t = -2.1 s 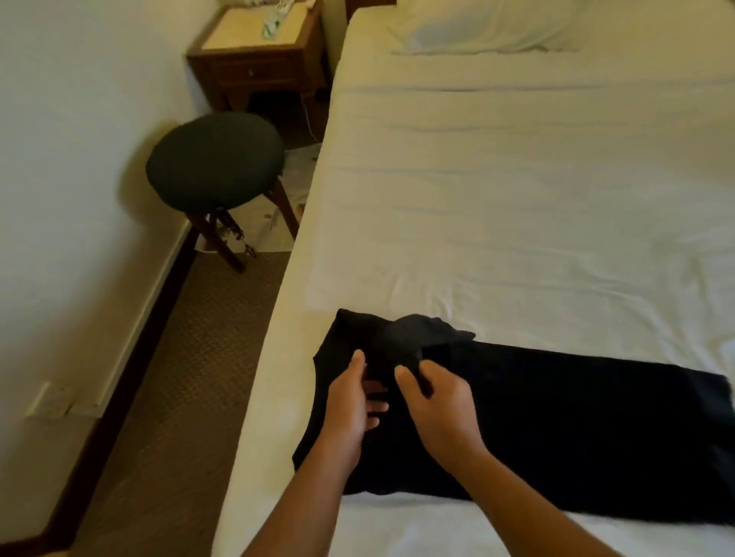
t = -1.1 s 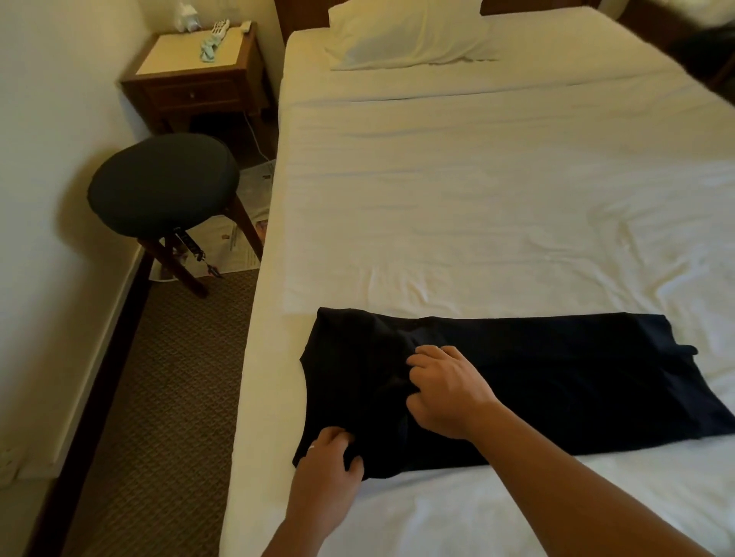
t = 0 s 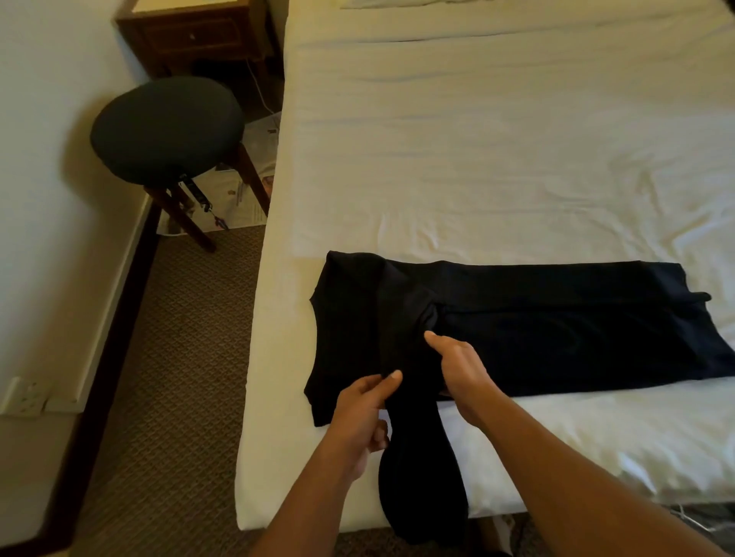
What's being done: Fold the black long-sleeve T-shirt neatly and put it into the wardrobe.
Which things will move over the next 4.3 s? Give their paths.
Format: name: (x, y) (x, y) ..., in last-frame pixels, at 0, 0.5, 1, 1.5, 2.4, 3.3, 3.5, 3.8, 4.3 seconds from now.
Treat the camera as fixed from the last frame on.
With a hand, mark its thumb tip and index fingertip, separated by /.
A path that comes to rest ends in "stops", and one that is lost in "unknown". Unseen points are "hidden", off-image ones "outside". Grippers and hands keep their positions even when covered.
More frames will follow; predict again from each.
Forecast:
black long-sleeve T-shirt: (500, 333) (498, 333) (496, 329) (483, 328) (442, 320) (484, 326) (488, 328) (490, 333) (495, 335)
left hand: (401, 374)/(402, 384) (401, 370)/(384, 364) (397, 361)/(403, 365) (396, 381)/(393, 371) (356, 360)/(347, 383) (364, 324)/(351, 346) (358, 321)/(360, 332) (396, 350)/(392, 363) (407, 417)/(423, 421)
right hand: (427, 334)/(411, 350) (413, 340)/(419, 344) (451, 361)/(450, 364) (391, 322)/(397, 312) (336, 307)/(350, 313) (424, 334)/(428, 348) (434, 329)/(431, 338) (445, 374)/(444, 375) (451, 397)/(434, 408)

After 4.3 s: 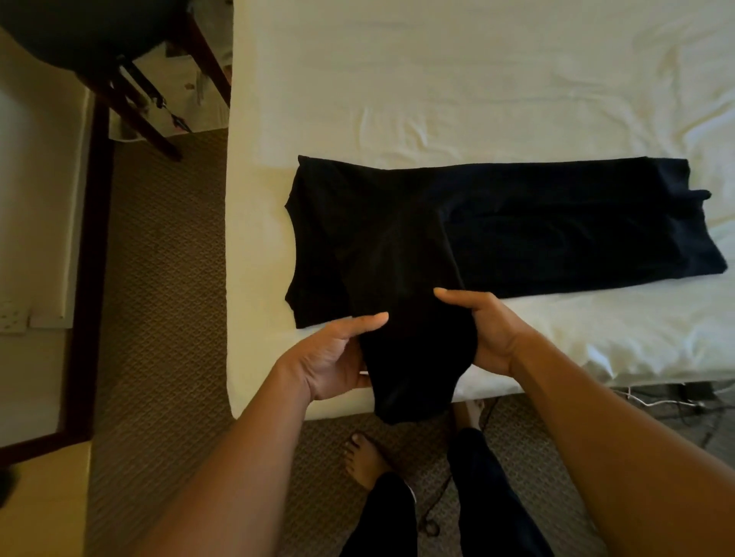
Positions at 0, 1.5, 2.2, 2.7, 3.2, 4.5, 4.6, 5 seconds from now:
black long-sleeve T-shirt: (482, 235) (472, 232) (459, 222) (468, 230) (488, 236) (488, 232) (487, 233) (494, 227)
left hand: (387, 318)/(404, 322) (316, 201)/(312, 205) (332, 180)/(313, 154) (355, 216)/(341, 179) (369, 309)/(343, 270) (386, 251)/(382, 243) (386, 248)/(383, 243) (411, 239)/(390, 211)
right hand: (433, 298)/(415, 310) (375, 238)/(382, 246) (400, 191)/(416, 168) (384, 259)/(395, 223) (443, 340)/(443, 305) (430, 362)/(434, 314) (439, 351)/(435, 319) (486, 264)/(491, 272)

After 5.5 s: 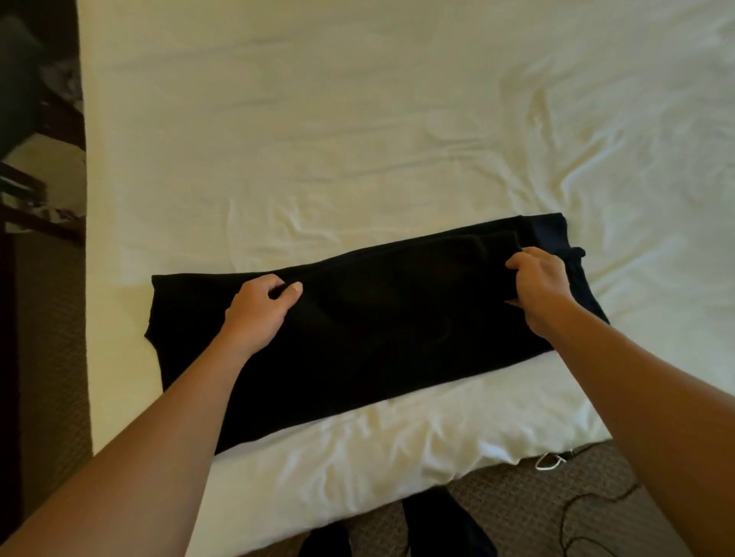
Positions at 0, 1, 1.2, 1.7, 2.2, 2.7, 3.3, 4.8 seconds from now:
black long-sleeve T-shirt: (373, 324) (380, 314) (383, 316) (391, 318) (388, 316) (390, 316) (379, 318) (344, 324)
left hand: (299, 275)/(291, 296) (381, 303)/(350, 278) (383, 302)/(350, 279) (385, 300)/(353, 272) (385, 297)/(355, 272) (391, 306)/(361, 278) (311, 317)/(293, 286) (194, 293)/(201, 283)
right hand: (511, 264)/(501, 266) (533, 231)/(545, 244) (529, 235)/(543, 227) (482, 270)/(487, 239) (539, 223)/(535, 233) (525, 227)/(533, 211) (422, 299)/(429, 287) (275, 315)/(277, 295)

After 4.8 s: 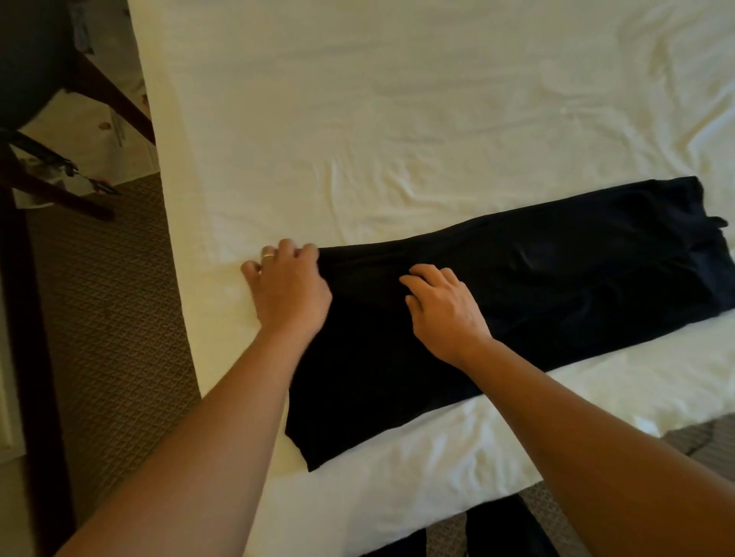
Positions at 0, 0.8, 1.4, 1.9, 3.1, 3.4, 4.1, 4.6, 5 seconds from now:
black long-sleeve T-shirt: (494, 301) (496, 298) (511, 295) (519, 293) (396, 325) (390, 334) (399, 327) stops
left hand: (312, 271)/(314, 259) (489, 295)/(452, 257) (599, 280)/(561, 240) (613, 283)/(568, 234) (312, 309)/(317, 295) (298, 334)/(304, 329) (287, 249)/(288, 255) (347, 358)/(348, 332) (349, 436)/(365, 412)
right hand: (407, 293)/(399, 271) (552, 284)/(552, 241) (685, 220)/(711, 211) (695, 221)/(688, 217) (421, 323)/(424, 266) (410, 321)/(412, 281) (431, 213)/(441, 231) (463, 333)/(454, 287) (513, 396)/(499, 373)

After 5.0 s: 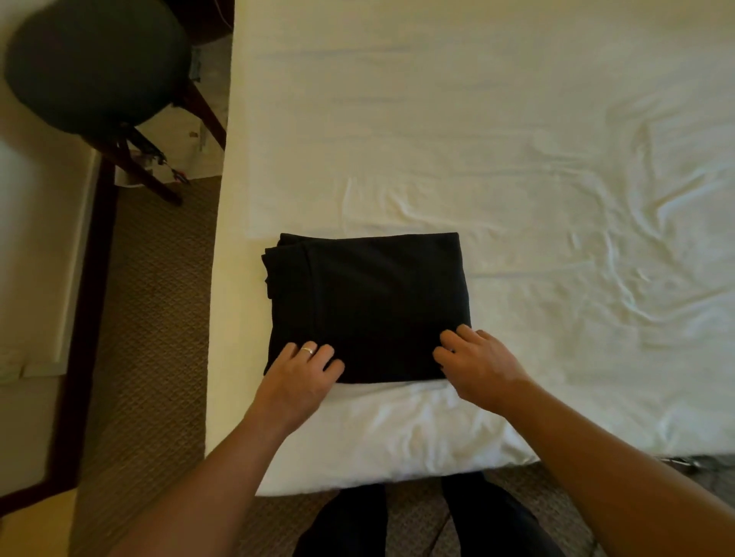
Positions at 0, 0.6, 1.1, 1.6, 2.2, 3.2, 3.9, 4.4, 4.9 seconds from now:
black long-sleeve T-shirt: (370, 308) (369, 308) (370, 309) (370, 313) (373, 319) (392, 247) (404, 315) stops
left hand: (311, 385)/(327, 367) (315, 378)/(327, 363) (329, 332)/(325, 337) (308, 242)/(305, 240) (339, 273)/(325, 259) (348, 300)/(349, 265) (347, 251)/(339, 241) (323, 246)/(313, 253) (331, 288)/(324, 308)
right hand: (452, 384)/(442, 360) (441, 367)/(441, 358) (425, 314)/(427, 317) (421, 243)/(421, 242) (420, 264)/(428, 258) (475, 286)/(468, 254) (454, 250)/(449, 245) (452, 251)/(458, 232) (458, 291)/(485, 268)

